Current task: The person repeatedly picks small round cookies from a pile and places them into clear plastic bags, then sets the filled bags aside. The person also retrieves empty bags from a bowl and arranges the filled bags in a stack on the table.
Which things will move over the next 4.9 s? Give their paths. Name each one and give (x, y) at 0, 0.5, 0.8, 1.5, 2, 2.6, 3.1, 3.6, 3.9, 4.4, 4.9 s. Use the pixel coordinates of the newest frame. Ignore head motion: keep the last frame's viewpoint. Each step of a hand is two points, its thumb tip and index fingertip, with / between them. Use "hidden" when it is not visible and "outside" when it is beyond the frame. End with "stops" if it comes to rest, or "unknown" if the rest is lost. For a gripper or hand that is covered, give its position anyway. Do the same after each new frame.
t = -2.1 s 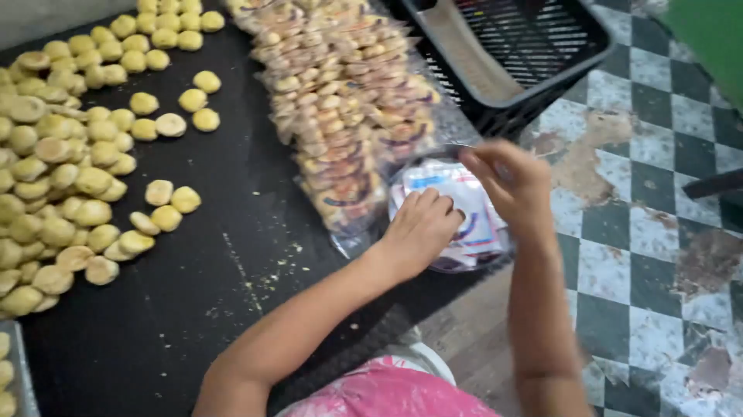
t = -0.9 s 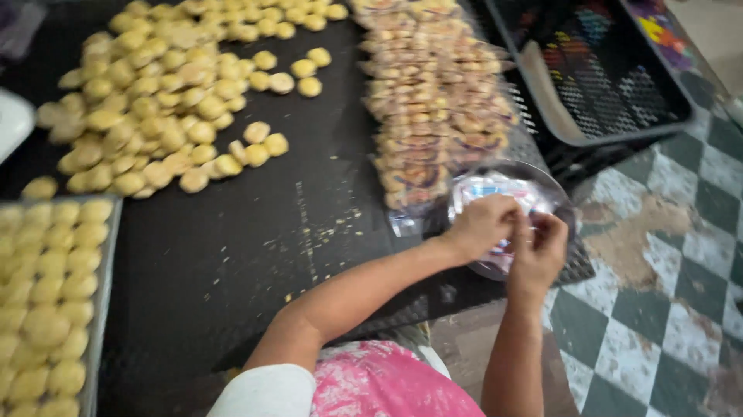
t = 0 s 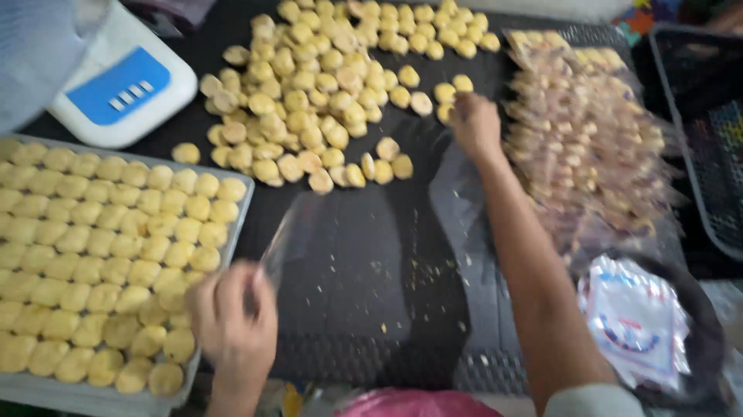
clear printed plastic bag: (290, 237) (310, 267) (308, 276) (311, 255) (322, 257) (326, 254) (323, 253) (321, 253) (319, 249) (299, 253) (303, 248)
round yellow cookie: (402, 167) (402, 167) (402, 167) (379, 261) hidden hidden hidden hidden hidden hidden hidden
round yellow cookie: (383, 171) (383, 171) (383, 171) hidden hidden (362, 274) (360, 263) (341, 260) (329, 259) (310, 256) (308, 244)
round yellow cookie: hidden hidden hidden (416, 192) (416, 192) (416, 192) (412, 188) (371, 283) (363, 267) (326, 253) (319, 240)
left hand: (253, 271)/(248, 267) (329, 300)/(329, 273) (318, 315)/(324, 281) (337, 280)/(328, 255) (347, 287)/(345, 258) (349, 277)/(346, 252) (373, 279)/(354, 249) (353, 274)/(355, 251) (353, 279)/(356, 254) (310, 290)/(303, 258) (303, 275)/(297, 240)
right hand: (452, 111)/(455, 96) (359, 95)/(374, 73) (373, 164)/(381, 139) (381, 276)/(372, 254) (381, 282)/(377, 274) (361, 293)/(362, 276) (408, 194)/(410, 176) (365, 294)/(376, 269) (362, 277)/(370, 249) (336, 266)/(339, 264) (341, 268)/(333, 250)

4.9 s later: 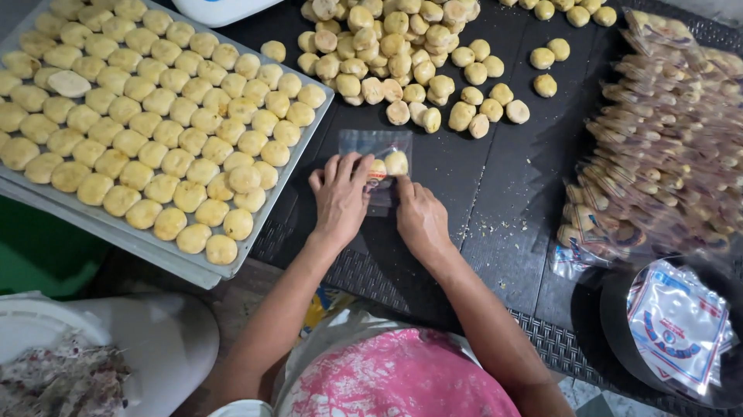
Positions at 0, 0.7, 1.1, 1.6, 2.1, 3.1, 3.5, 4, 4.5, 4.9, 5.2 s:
clear printed plastic bag: (375, 169) (388, 165) (393, 160) (380, 159) stops
round yellow cookie: hidden hidden (371, 152) (366, 155) (363, 152) (348, 158) stops
round yellow cookie: (375, 170) (386, 169) (394, 142) hidden hidden (367, 145) stops
round yellow cookie: (396, 163) (406, 159) (416, 154) hidden hidden (387, 137) stops
round yellow cookie: (431, 119) (431, 119) (431, 119) (431, 119) (431, 119) (434, 139) hidden hidden hidden hidden hidden
round yellow cookie: (478, 125) (478, 125) (478, 125) (478, 125) (478, 125) (478, 125) (478, 125) (473, 162) hidden hidden hidden
round yellow cookie: hidden hidden hidden (419, 111) (419, 111) (419, 111) (419, 111) (419, 111) (419, 110) (443, 173) (425, 197)
left hand: (365, 198)/(371, 160) (368, 188)/(380, 151) (362, 167)/(369, 157) (355, 183)/(363, 171) (360, 195)/(366, 180) (395, 184)/(398, 158) (397, 180)/(402, 158) (393, 187)/(405, 160) (410, 186)/(405, 162) (412, 184)/(410, 167) (409, 186)/(410, 169)
right hand: (405, 199)/(402, 179) (404, 208)/(399, 189) (403, 202)/(398, 159) (373, 170)/(371, 144) (374, 172)/(374, 143) (423, 146)/(437, 123) (408, 198)/(408, 173) (471, 160)/(484, 151) (415, 122)/(426, 101) (439, 176)/(447, 172) (430, 193)/(445, 192)

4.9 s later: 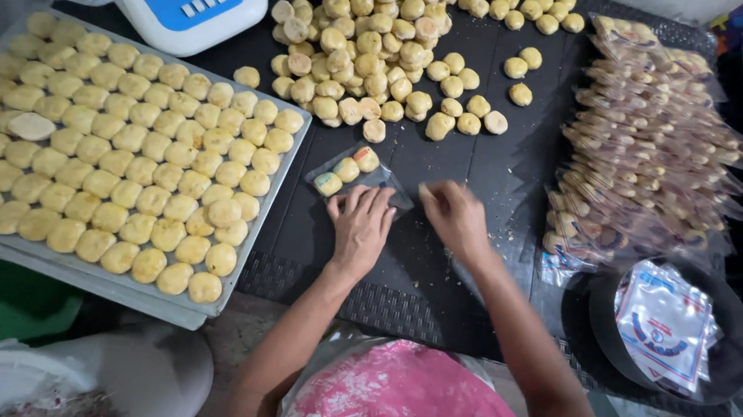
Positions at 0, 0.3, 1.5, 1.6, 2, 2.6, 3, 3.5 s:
clear printed plastic bag: (359, 185) (361, 187) (337, 174) (339, 172) (373, 193) (598, 221) (653, 4) (631, 11)
round yellow cookie: (327, 183) (327, 183) (310, 165) (314, 159) (353, 190) hidden hidden hidden
round yellow cookie: (346, 169) (346, 169) (331, 155) (335, 152) (375, 184) hidden hidden hidden
round yellow cookie: (366, 159) (366, 159) (353, 150) (357, 148) (395, 180) hidden hidden hidden
round yellow cookie: hidden hidden (318, 182) (321, 179) (366, 208) hidden hidden hidden
round yellow cookie: hidden hidden (340, 174) (345, 173) (386, 203) hidden hidden hidden
round yellow cookie: (426, 192) (410, 218) (363, 173) (365, 171) (404, 202) hidden hidden hidden
left hand: (395, 207)/(393, 191) (392, 211)/(393, 193) (342, 196)/(349, 185) (338, 204)/(347, 190) (359, 234)/(363, 229) (462, 244)/(472, 242) (432, 239)/(447, 225) (421, 238)/(429, 231)
right hand: (422, 196)/(430, 192) (414, 216)/(429, 213) (374, 200)/(367, 191) (377, 203)/(370, 189) (389, 231)/(379, 217) (672, 222)/(668, 225) outside outside

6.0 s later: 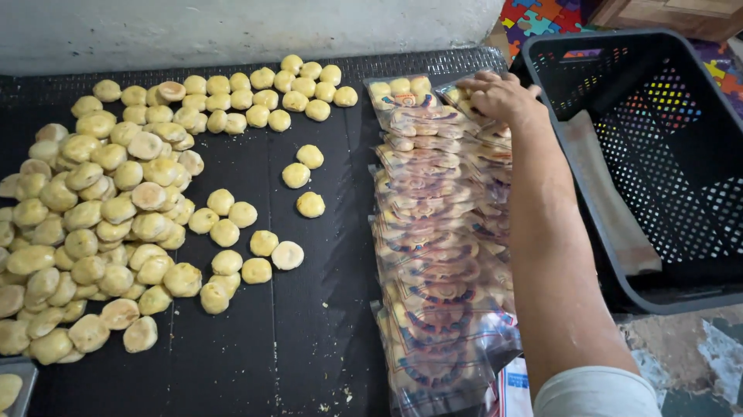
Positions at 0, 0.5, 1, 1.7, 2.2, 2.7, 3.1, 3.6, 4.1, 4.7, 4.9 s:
filled bag of cookies: (467, 100) (505, 127) (493, 124) (495, 129) (492, 116) (492, 116) (492, 116) (492, 116) (492, 116) hidden hidden
round pale cookie: (287, 255) (287, 255) (287, 255) (287, 255) (287, 255) (287, 255) (287, 255) (287, 255) (284, 279) (281, 315) (271, 319)
right hand: (471, 89)/(460, 80) (472, 122)/(486, 118) (480, 111)/(486, 107) (485, 126)/(484, 115) (617, 396)/(627, 363) outside outside outside (241, 265)/(239, 239) (205, 320)/(189, 292) (215, 326)/(201, 308)

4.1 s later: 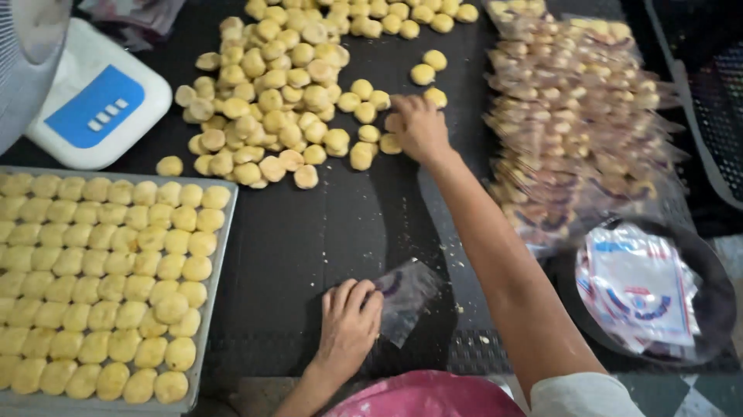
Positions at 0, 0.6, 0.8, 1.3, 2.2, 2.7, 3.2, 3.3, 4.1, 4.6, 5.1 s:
clear printed plastic bag: (401, 299) (315, 273) (328, 287) (300, 268) (305, 271) (308, 267) (308, 269) (303, 271) (278, 263) (308, 256) (295, 255)
round yellow cookie: (361, 158) (361, 158) (361, 158) (367, 252) hidden hidden hidden hidden hidden hidden hidden
round yellow cookie: hidden hidden hidden (385, 185) (365, 263) (335, 272) hidden hidden hidden hidden hidden
round pale cookie: (419, 146) (420, 163) (415, 162) (407, 169) (407, 169) (407, 168) (352, 274) (350, 278) (344, 273) (341, 271) (327, 267)
left hand: (374, 301)/(375, 298) (330, 299)/(331, 294) (346, 308)/(341, 286) (324, 278)/(322, 265) (325, 273)/(326, 252) (348, 275)/(335, 251) (338, 271)/(335, 251) (336, 272)/(335, 253) (320, 274)/(315, 249) (336, 281)/(329, 251) (313, 274)/(312, 253)
right hand: (389, 125)/(387, 106) (358, 164)/(350, 140) (364, 171)/(358, 153) (367, 267)/(364, 245) (366, 268)/(375, 251) (411, 178)/(408, 154) (360, 269)/(366, 257) (362, 277)/(364, 260) (334, 255)/(331, 254) (359, 279)/(359, 278) (350, 267)/(354, 269)

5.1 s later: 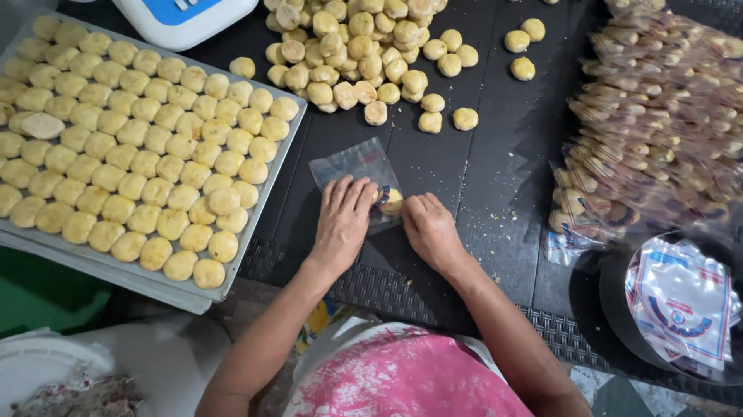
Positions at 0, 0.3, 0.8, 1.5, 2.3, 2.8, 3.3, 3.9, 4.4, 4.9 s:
clear printed plastic bag: (356, 184) (352, 182) (367, 190) (338, 180) (330, 174) (326, 180) (327, 183) (347, 174) (360, 168) (372, 171)
round yellow cookie: hidden hidden hidden (317, 181) (302, 177) (300, 173) (302, 173) (326, 167) stops
round pale cookie: (390, 202) (389, 198) (386, 171) hidden hidden hidden hidden (369, 150) stops
round yellow cookie: (430, 122) (430, 122) (430, 122) (430, 122) (430, 122) (430, 122) (430, 122) (430, 122) (434, 150) (398, 207)
left hand: (369, 207)/(376, 185) (387, 210)/(387, 187) (385, 185)/(380, 161) (333, 217)/(328, 198) (315, 209)/(318, 207) (323, 220)/(327, 218) (325, 222)/(327, 220) (333, 204)/(339, 175) (382, 193)/(383, 168) (391, 190)/(394, 167)
right hand: (403, 212)/(407, 215) (401, 215)/(403, 217) (396, 235)/(394, 231) (341, 197)/(331, 172) (315, 186)/(316, 167) (313, 179)/(322, 172) (314, 176)/(322, 175) (391, 188)/(377, 150) (429, 156)/(433, 137) (411, 207)/(412, 185)

